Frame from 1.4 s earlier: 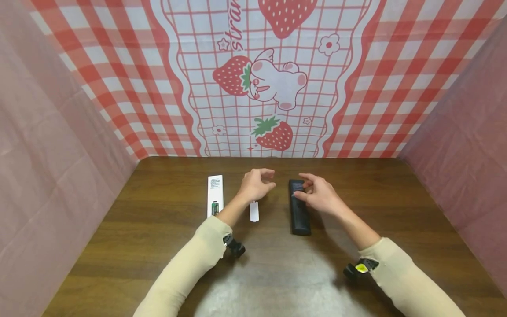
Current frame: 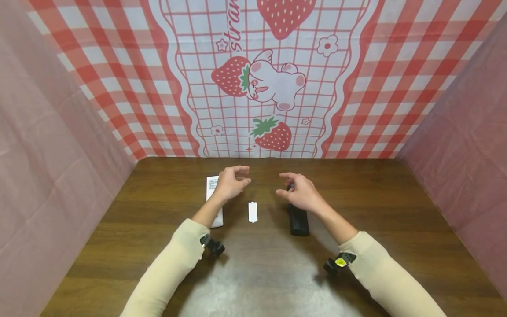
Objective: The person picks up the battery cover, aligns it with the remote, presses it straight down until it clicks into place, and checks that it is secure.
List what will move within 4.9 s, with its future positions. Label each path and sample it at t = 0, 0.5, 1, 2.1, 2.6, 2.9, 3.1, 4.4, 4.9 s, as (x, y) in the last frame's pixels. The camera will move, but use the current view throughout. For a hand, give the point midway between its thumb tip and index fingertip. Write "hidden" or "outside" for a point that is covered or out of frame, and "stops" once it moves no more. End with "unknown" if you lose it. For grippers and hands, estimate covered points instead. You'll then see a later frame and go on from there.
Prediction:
left hand: (254, 173) (247, 171) (240, 171) (224, 169) (222, 168) (223, 168) (222, 168) (221, 177) (220, 178)
right hand: (282, 183) (277, 182) (274, 184) (265, 183) (261, 186) (259, 188) (258, 190) (254, 201) (253, 203)

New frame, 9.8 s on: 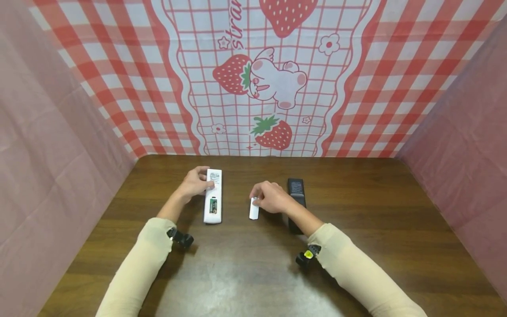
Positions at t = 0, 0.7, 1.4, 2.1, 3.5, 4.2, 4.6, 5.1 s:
white remote control: (213, 196) (214, 195) (215, 192) (215, 189) (223, 186) (229, 185) (232, 185) (238, 185)
white battery cover: (254, 209) (254, 208) (254, 206) (256, 202) (268, 197) (275, 196) (280, 194) (286, 193)
left hand: (217, 176) (218, 175) (218, 172) (219, 169) (225, 165) (231, 166) (235, 165) (240, 165)
right hand: (257, 201) (258, 200) (258, 198) (260, 194) (271, 189) (279, 187) (284, 186) (290, 184)

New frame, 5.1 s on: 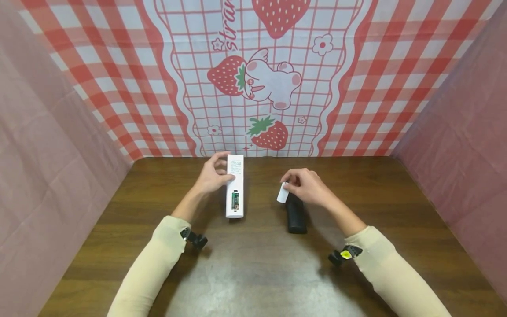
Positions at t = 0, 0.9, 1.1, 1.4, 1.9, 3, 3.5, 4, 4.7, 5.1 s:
white remote control: (235, 186) (241, 183) (242, 183) (244, 183) (249, 184) (257, 185) (260, 185) (263, 186) stops
white battery cover: (283, 193) (288, 189) (287, 190) (287, 191) (285, 191) (282, 193) (279, 193) (278, 194) (275, 197) (273, 198)
left hand: (237, 166) (242, 163) (243, 163) (246, 163) (250, 164) (259, 164) (262, 165) (265, 166) stops
right hand: (287, 184) (293, 181) (292, 182) (292, 182) (290, 183) (286, 184) (283, 185) (280, 186) stops

